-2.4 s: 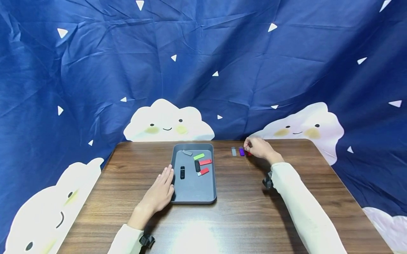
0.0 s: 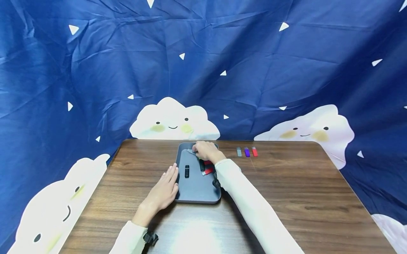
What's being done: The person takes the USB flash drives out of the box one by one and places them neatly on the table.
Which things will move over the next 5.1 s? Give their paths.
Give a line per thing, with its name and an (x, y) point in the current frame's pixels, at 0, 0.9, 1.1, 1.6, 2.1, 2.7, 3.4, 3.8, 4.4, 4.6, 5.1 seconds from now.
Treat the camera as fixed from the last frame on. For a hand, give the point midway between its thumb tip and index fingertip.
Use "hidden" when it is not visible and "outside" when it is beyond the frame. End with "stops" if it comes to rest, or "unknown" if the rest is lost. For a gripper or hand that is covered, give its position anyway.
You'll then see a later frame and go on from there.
grey USB flash drive: (191, 152) (194, 154) (194, 156) (193, 156) (195, 157) (200, 155) (210, 152) (218, 152) (227, 151) (230, 151) (239, 150)
right hand: (199, 153) (197, 155) (198, 156) (197, 157) (198, 157) (202, 154) (213, 153) (221, 152) (230, 151) (233, 151) (243, 150)

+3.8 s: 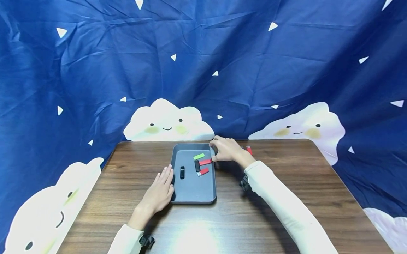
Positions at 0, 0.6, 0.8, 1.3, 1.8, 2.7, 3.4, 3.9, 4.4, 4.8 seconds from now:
grey USB flash drive: (212, 152) (221, 151) (224, 150) (233, 150) (243, 150) (258, 150) (261, 150) (261, 151) (258, 151) (258, 151)
right hand: (215, 152) (224, 151) (228, 150) (237, 150) (247, 150) (260, 150) stops

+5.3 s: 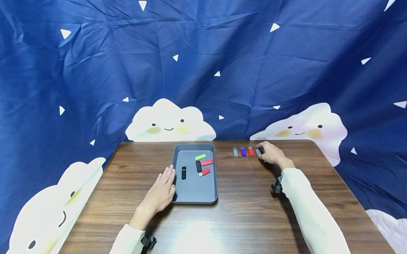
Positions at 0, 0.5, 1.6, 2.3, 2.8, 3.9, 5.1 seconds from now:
red USB flash drive: (205, 172) (205, 172) (205, 172) (205, 172) (205, 172) (201, 174) (193, 177)
right hand: (262, 151) (263, 150) (241, 151) (221, 157) (210, 165) (209, 173) (198, 180)

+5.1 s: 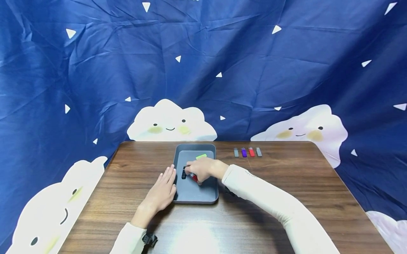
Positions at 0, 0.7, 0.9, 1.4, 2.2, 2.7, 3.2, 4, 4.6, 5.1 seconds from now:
red USB flash drive: (194, 177) (194, 177) (194, 177) (194, 175) (204, 168) (215, 164) (224, 161) (244, 156) (255, 154) (264, 151)
right hand: (199, 179) (198, 178) (197, 178) (198, 176) (208, 168) (218, 163) (227, 161) (247, 156) (259, 155) (267, 152)

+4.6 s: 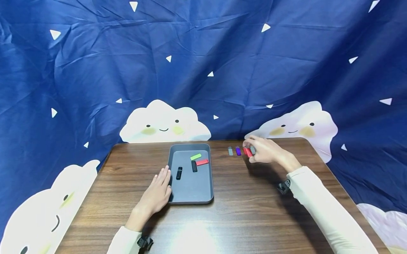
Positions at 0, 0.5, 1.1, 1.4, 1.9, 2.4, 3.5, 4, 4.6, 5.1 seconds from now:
red USB flash drive: (249, 152) (257, 149) (263, 149) stops
right hand: (252, 153) (260, 150) (266, 148) (266, 148) (266, 148) (265, 148) (263, 148) (251, 145) (228, 150) (212, 156)

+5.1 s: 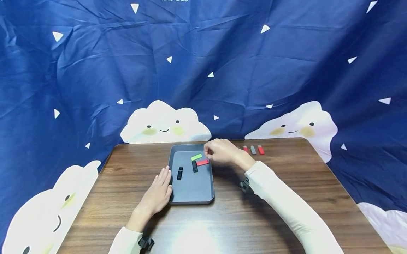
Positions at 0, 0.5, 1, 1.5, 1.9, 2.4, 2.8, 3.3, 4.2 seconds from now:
right hand: (212, 156) (201, 159) (192, 163) (187, 165) (184, 170) stops

